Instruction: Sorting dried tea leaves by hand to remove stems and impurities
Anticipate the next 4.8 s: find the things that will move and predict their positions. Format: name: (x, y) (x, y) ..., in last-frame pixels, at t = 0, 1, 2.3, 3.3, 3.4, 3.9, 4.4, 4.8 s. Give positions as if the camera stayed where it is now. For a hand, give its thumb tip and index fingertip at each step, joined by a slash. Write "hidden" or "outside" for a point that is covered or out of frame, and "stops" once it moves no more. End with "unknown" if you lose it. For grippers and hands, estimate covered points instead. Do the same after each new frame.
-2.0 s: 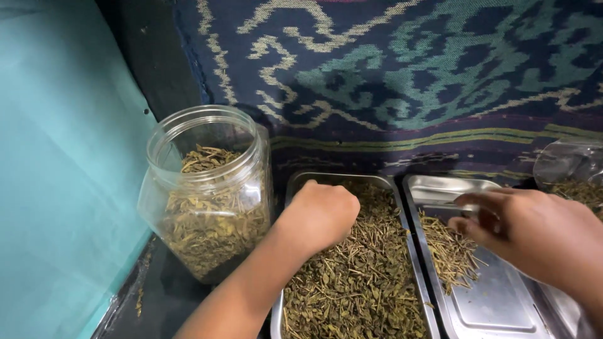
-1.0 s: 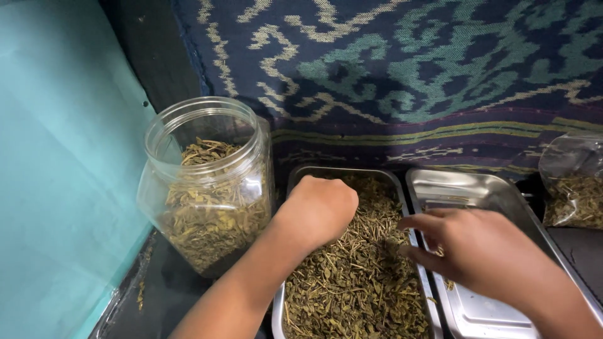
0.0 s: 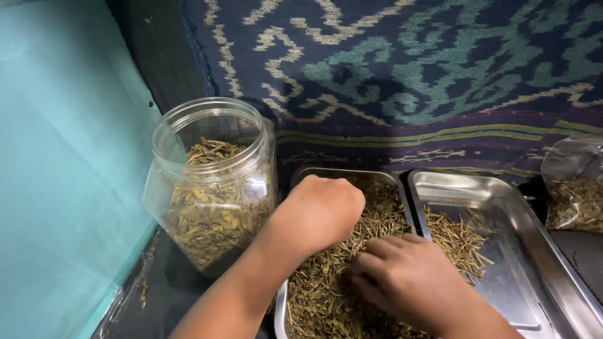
dried tea leaf: hidden hidden hidden (360, 190) (330, 149) hidden hidden hidden
left hand: (338, 211)/(344, 219) (383, 193)/(368, 198) (377, 213)/(365, 204) (354, 192)/(352, 205) (311, 160)/(313, 173) (331, 169)/(330, 149) (369, 233)/(349, 218) (366, 233)/(356, 237)
right hand: (353, 278)/(366, 273) (394, 249)/(397, 242) (380, 238)/(388, 240) (380, 238)/(383, 232) (379, 239)/(383, 233) (373, 261)/(374, 241) (379, 259)/(379, 250) (383, 238)/(386, 235)

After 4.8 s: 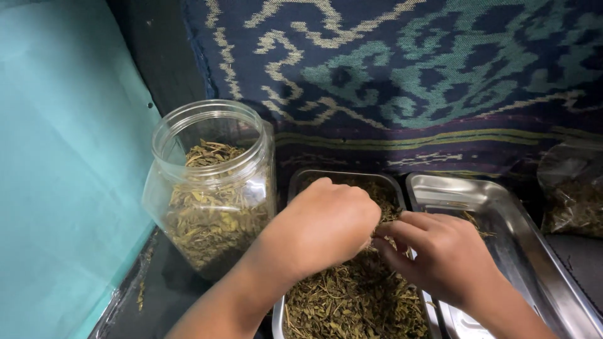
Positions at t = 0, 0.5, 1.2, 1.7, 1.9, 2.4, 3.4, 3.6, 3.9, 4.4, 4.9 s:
dried tea leaf: (374, 236) (383, 231) (272, 106) hidden hidden hidden hidden hidden hidden hidden hidden
thin tea stem: hidden hidden hidden hidden hidden hidden (438, 229) (452, 215) hidden hidden hidden
left hand: (363, 235)/(353, 239) (371, 225)/(357, 235) (248, 102)/(269, 108) (281, 121)/(283, 106) (365, 192)/(353, 178) (365, 224)/(342, 214) (360, 228)/(335, 219) (357, 226)/(335, 218) (359, 228)/(339, 213) (359, 229)/(339, 217) (360, 231)/(341, 213)
right hand: (380, 240)/(383, 238) (385, 234)/(388, 230) (381, 253)/(388, 245) (373, 250)/(372, 241) (370, 249)/(377, 245) (377, 241)/(381, 238) (444, 234)/(456, 232) (457, 223)/(461, 207) (407, 253)/(414, 249) (410, 244)/(411, 239) (457, 231)/(495, 241)

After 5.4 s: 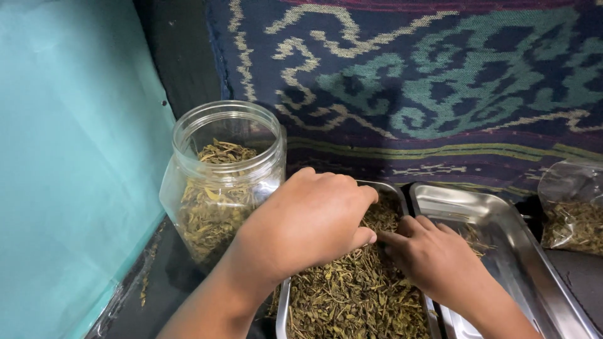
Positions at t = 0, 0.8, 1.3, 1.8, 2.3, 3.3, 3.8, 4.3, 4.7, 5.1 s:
dried tea leaf: hidden hidden hidden hidden hidden (402, 243) (403, 243) (413, 240) (421, 246) (332, 139)
left hand: (373, 235)/(360, 215) (371, 234)/(357, 213) (373, 236)/(359, 213) (372, 237)/(356, 217) (372, 237)/(360, 214) (389, 231)/(381, 244) (374, 225)/(365, 233) (397, 241)/(376, 220) (421, 244)/(396, 235) (315, 117)/(313, 148)
right hand: (393, 254)/(377, 232) (456, 238)/(465, 230) (387, 283)/(394, 281) (429, 275)/(434, 271) (405, 279)/(419, 282) (401, 252)/(402, 242) (405, 253)/(407, 247) (416, 247)/(417, 243) (415, 254)/(420, 247) (385, 262)/(387, 256)

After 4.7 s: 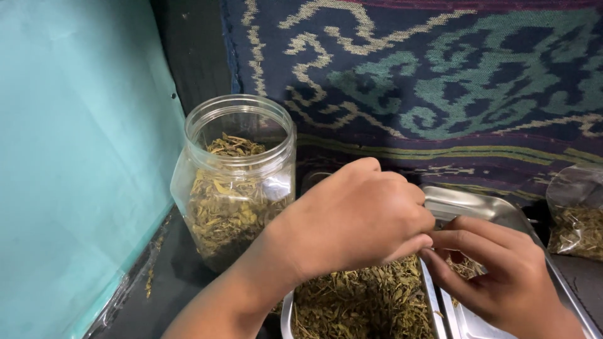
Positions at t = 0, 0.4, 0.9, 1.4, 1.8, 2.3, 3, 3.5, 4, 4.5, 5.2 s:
dried tea leaf: (429, 247) (345, 136) hidden hidden hidden hidden hidden hidden hidden hidden hidden
dried tea leaf: hidden hidden hidden hidden hidden hidden hidden hidden (393, 237) (396, 231) (406, 225)
left hand: (430, 245)/(404, 235) (330, 113)/(326, 145) (382, 158)/(377, 152) (349, 212)/(349, 222) (351, 208)/(351, 216) (355, 214)/(353, 219) (359, 219)/(354, 216) (360, 222)/(360, 231) (372, 223)/(374, 234) (373, 218)/(375, 231) (391, 214)/(388, 224)
right hand: (422, 254)/(428, 248) (390, 262)/(392, 256) (388, 273)/(385, 258) (393, 275)/(385, 258) (391, 277)/(384, 259) (392, 279)/(384, 256) (391, 279)/(385, 260) (390, 278)/(383, 261) (396, 255)/(416, 250) (405, 240)/(404, 232) (412, 240)/(412, 231)

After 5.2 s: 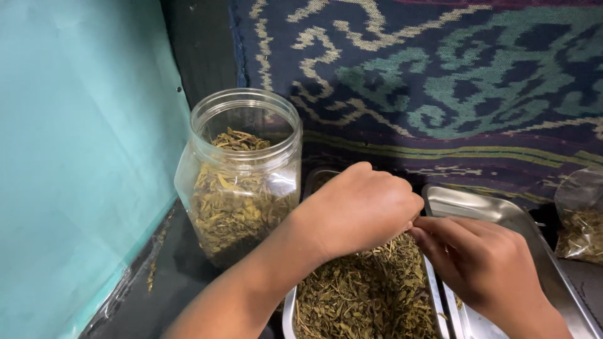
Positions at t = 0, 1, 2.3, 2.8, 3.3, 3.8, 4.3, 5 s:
dried tea leaf: (413, 225) (307, 105) hidden hidden hidden hidden hidden hidden
left hand: (397, 213)/(394, 223) (292, 104)/(291, 117) (383, 236)/(356, 240) (353, 219)/(355, 227) (332, 247)/(336, 254) (360, 232)/(357, 247) (311, 122)/(305, 121) (409, 213)/(387, 203)
right hand: (418, 240)/(418, 231) (377, 269)/(372, 257) (504, 238)/(511, 256) (376, 296)/(404, 287) (370, 294)/(393, 288) (369, 292)/(392, 287) (368, 290)/(390, 285) (380, 279)/(401, 281)

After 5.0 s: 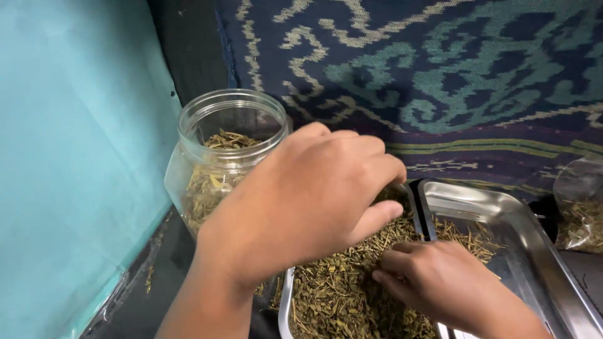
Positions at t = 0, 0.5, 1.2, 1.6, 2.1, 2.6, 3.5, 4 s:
dried tea sprig: hidden hidden (399, 243) (398, 258) (399, 264) (407, 263) hidden hidden
left hand: (394, 206)/(373, 197) (383, 223)/(347, 215) (394, 241)/(346, 234) (386, 251)/(357, 250) (366, 242)/(360, 265) (376, 249)/(374, 274) (359, 214)/(352, 192) (366, 222)/(352, 197)
right hand: (376, 276)/(398, 277) (364, 285)/(361, 272) (402, 251)/(405, 249) (396, 265)/(411, 256) (399, 264)/(409, 256) (405, 264)/(412, 253) (370, 286)/(370, 276) (353, 292)/(350, 278)

